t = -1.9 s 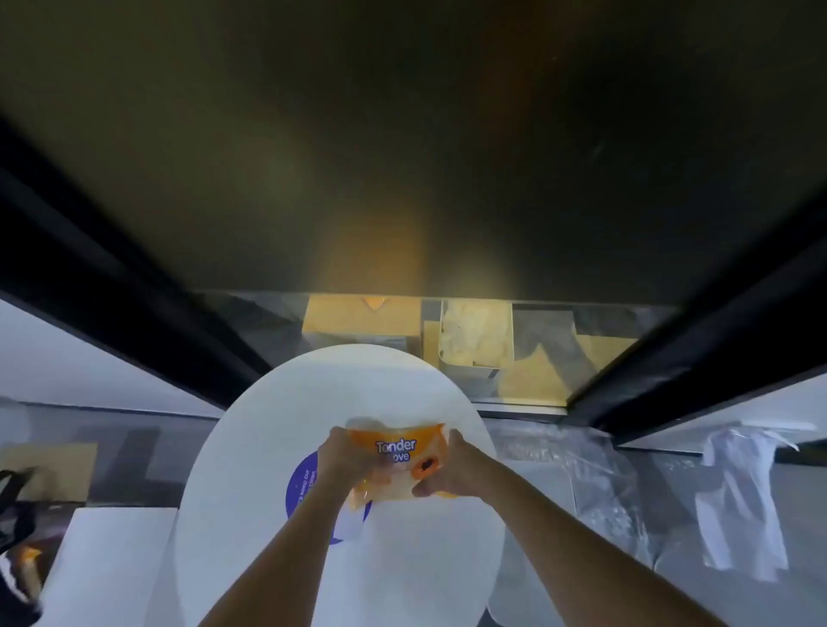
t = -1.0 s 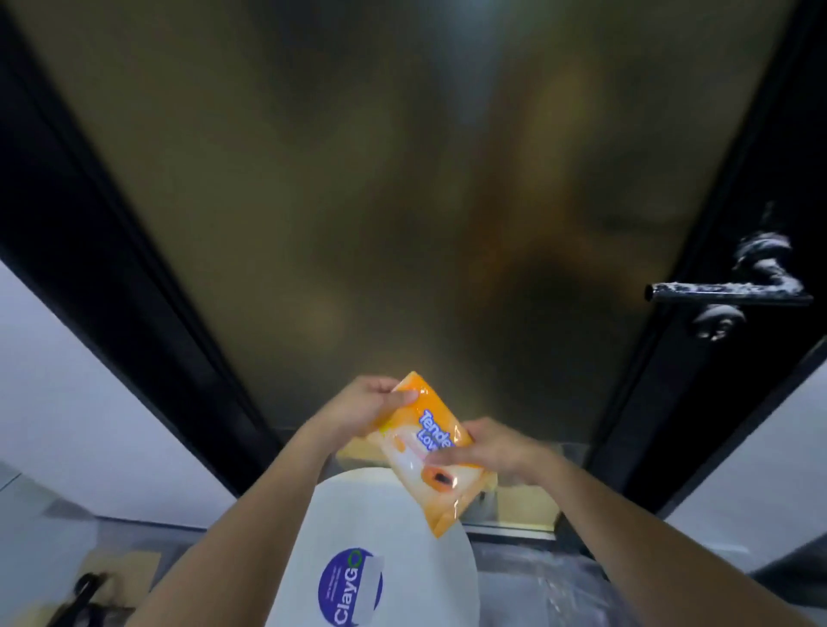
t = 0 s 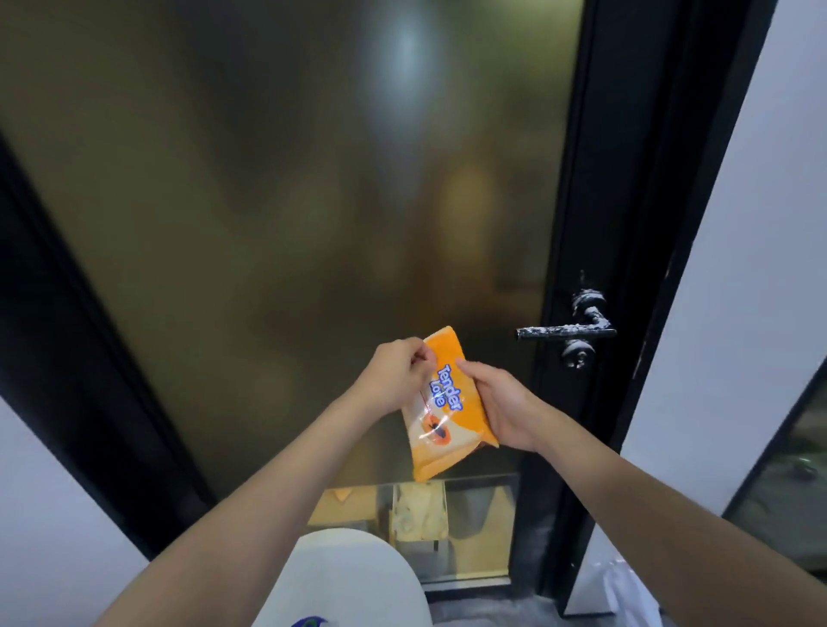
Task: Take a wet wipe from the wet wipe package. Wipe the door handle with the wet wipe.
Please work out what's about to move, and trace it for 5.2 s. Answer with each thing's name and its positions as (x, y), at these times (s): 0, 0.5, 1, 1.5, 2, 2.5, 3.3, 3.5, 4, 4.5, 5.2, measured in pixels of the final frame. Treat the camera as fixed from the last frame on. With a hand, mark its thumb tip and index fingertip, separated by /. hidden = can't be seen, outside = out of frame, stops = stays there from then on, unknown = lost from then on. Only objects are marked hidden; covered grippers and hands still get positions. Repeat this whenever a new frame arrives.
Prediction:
orange wet wipe package: (446, 403) (481, 415) (452, 389) (436, 408) (398, 518) outside (384, 567) (384, 567) hidden hidden hidden
white wet wipe: hidden hidden hidden hidden (373, 405) (373, 489) (437, 402) (489, 375) (550, 304) (585, 329) (572, 317)
left hand: (429, 359)/(432, 367) (485, 411)/(488, 414) (435, 374)/(434, 385) (433, 380)/(432, 401) (357, 391)/(377, 407) (375, 488)/(372, 471) (430, 394)/(431, 398) (499, 363)/(492, 363) (549, 289)/(539, 289) (608, 299)/(595, 315) (580, 310)/(581, 308)
right hand: (452, 364)/(430, 381) (487, 351)/(475, 378) (472, 333)/(447, 352) (456, 360)/(443, 373) (414, 472)/(406, 493) (377, 584)/(374, 600) (459, 376)/(436, 389) (493, 369)/(487, 368) (621, 326)/(616, 329) (614, 326)/(613, 321) (611, 331)/(609, 318)

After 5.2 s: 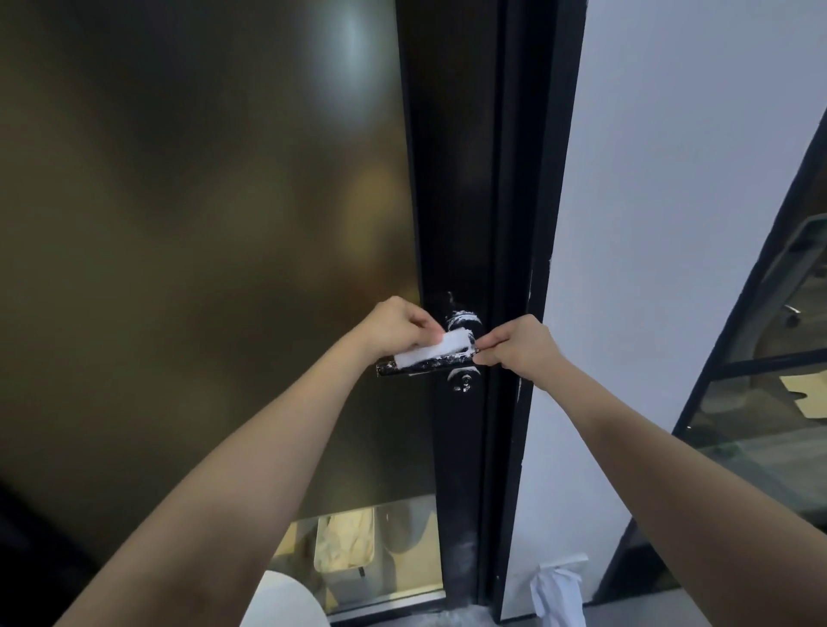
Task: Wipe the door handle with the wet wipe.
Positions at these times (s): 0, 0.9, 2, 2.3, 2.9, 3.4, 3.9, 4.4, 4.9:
white wet wipe: (433, 348) (401, 371) (442, 359) (416, 368) (432, 327) (466, 323) (464, 326) (453, 341) (475, 347)
left hand: (440, 341)/(443, 337) (412, 363)/(415, 353) (436, 360)/(438, 350) (419, 366)/(421, 356) (426, 312)/(432, 309) (451, 319)/(463, 318) (447, 319)/(454, 322) (448, 322)/(458, 322) (467, 334)/(479, 335)
right hand: (474, 361)/(476, 345) (484, 359)/(488, 355) (475, 365)/(475, 347) (478, 354)/(472, 341) (492, 237)/(423, 205) (497, 245)/(429, 208) (498, 248)/(429, 208) stops

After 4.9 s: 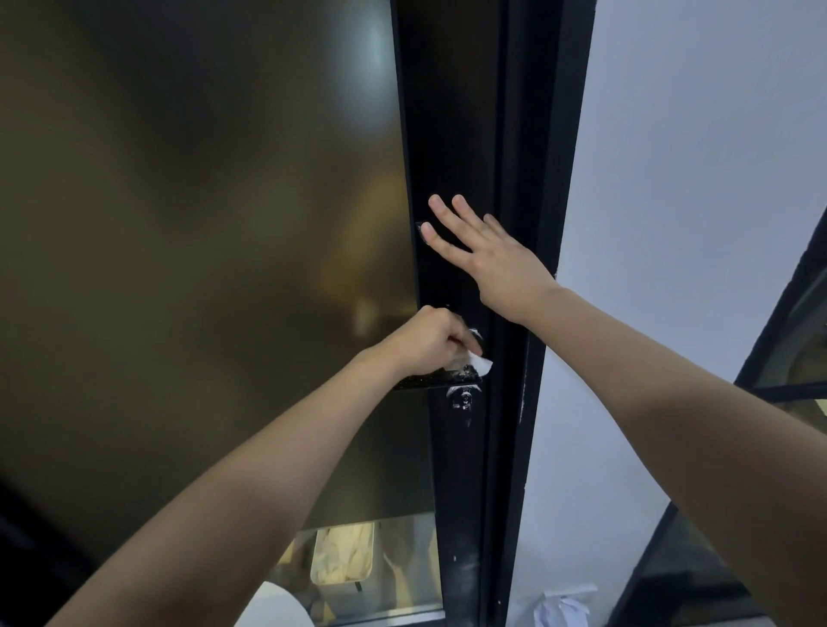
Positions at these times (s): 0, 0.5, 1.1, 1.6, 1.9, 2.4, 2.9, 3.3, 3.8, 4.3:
white wet wipe: (473, 363) (460, 380) (428, 384) (416, 376) (365, 389) (360, 395) (446, 381) (463, 366) (452, 366) (513, 361)
left hand: (464, 349)/(478, 351) (448, 358)/(467, 363) (420, 377)/(430, 374) (403, 370)/(422, 368) (369, 387)/(392, 372) (368, 382)/(377, 380) (446, 354)/(433, 354) (441, 361)/(433, 363) (430, 334)/(431, 335) (413, 371)/(414, 364)
right hand: (496, 262)/(424, 216) (484, 274)/(423, 222) (450, 387)/(442, 374) (455, 374)/(442, 365) (456, 375)/(443, 367) (442, 373)/(438, 356) (454, 362)/(449, 369) (480, 361)/(471, 361) (481, 350)/(479, 350) (525, 325)/(527, 339)

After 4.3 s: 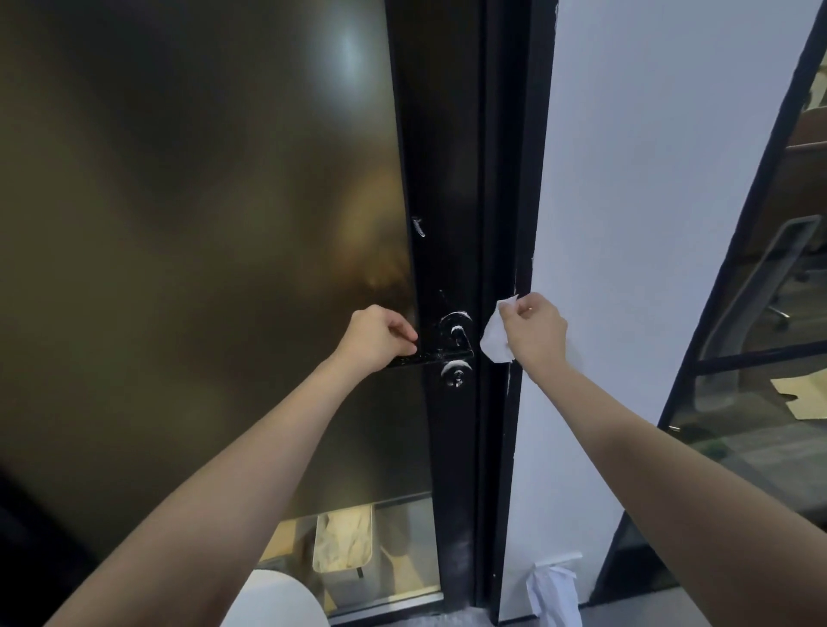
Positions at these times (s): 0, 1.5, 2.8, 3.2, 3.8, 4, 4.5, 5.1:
white wet wipe: (499, 334) (444, 320) (467, 333) (448, 334) (450, 333) (450, 340) (458, 338) (450, 340)
left hand: (413, 347)/(414, 341) (411, 363)/(413, 351) (411, 364)/(412, 350) (412, 365)/(413, 350) (411, 362)/(413, 350) (411, 362)/(412, 349) (408, 367)/(404, 358) (404, 376)/(394, 376)
right hand: (508, 302)/(510, 314) (458, 327)/(443, 311) (477, 340)/(468, 312) (472, 345)/(446, 328) (474, 344)/(447, 336) (465, 354)/(445, 347) (478, 341)/(466, 327) (446, 359)/(431, 353)

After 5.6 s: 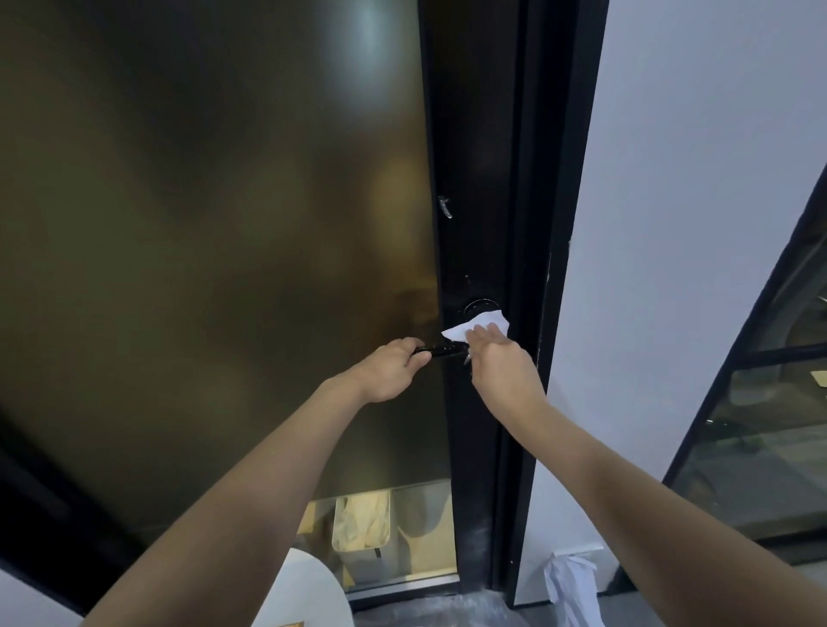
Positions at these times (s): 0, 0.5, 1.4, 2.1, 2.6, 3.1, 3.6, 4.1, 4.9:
white wet wipe: (477, 327) (478, 331) (450, 338) (464, 336) (479, 325) (491, 329) (477, 317) (487, 338) (480, 320)
left hand: (427, 350)/(424, 343) (415, 337)/(425, 341) (418, 360)/(427, 349) (417, 359)/(420, 348) (424, 355)/(423, 349) stops
right hand: (483, 351)/(472, 334) (468, 358)/(459, 332) (452, 369)/(447, 347) (479, 338)/(480, 337) (477, 320)/(488, 324) (493, 313)/(485, 315) (476, 323)/(483, 332) (480, 319)/(473, 320) (469, 321)/(487, 326)

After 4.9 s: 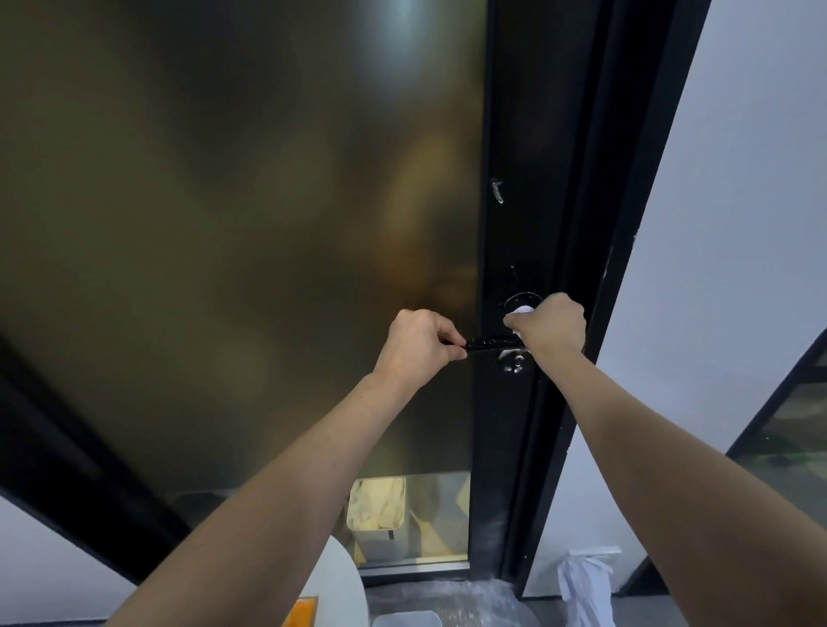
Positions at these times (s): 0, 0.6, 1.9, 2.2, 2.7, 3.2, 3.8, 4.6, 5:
white wet wipe: (522, 315) (530, 342) (479, 345) (445, 350) (466, 343) (516, 336) (543, 347) (537, 318) (530, 292)
left hand: (466, 348)/(463, 343) (466, 350)/(464, 344) (431, 340)/(441, 323) (410, 325)/(418, 321) (435, 323)/(436, 320) (470, 345)/(466, 332) (474, 349)/(467, 334) stops
right hand: (510, 316)/(531, 323) (536, 322)/(510, 324) (472, 331)/(468, 337) (433, 338)/(435, 344) (459, 331)/(458, 339) (520, 315)/(523, 327) (543, 346)/(546, 341) (564, 303)/(556, 319) (551, 291)/(538, 278)

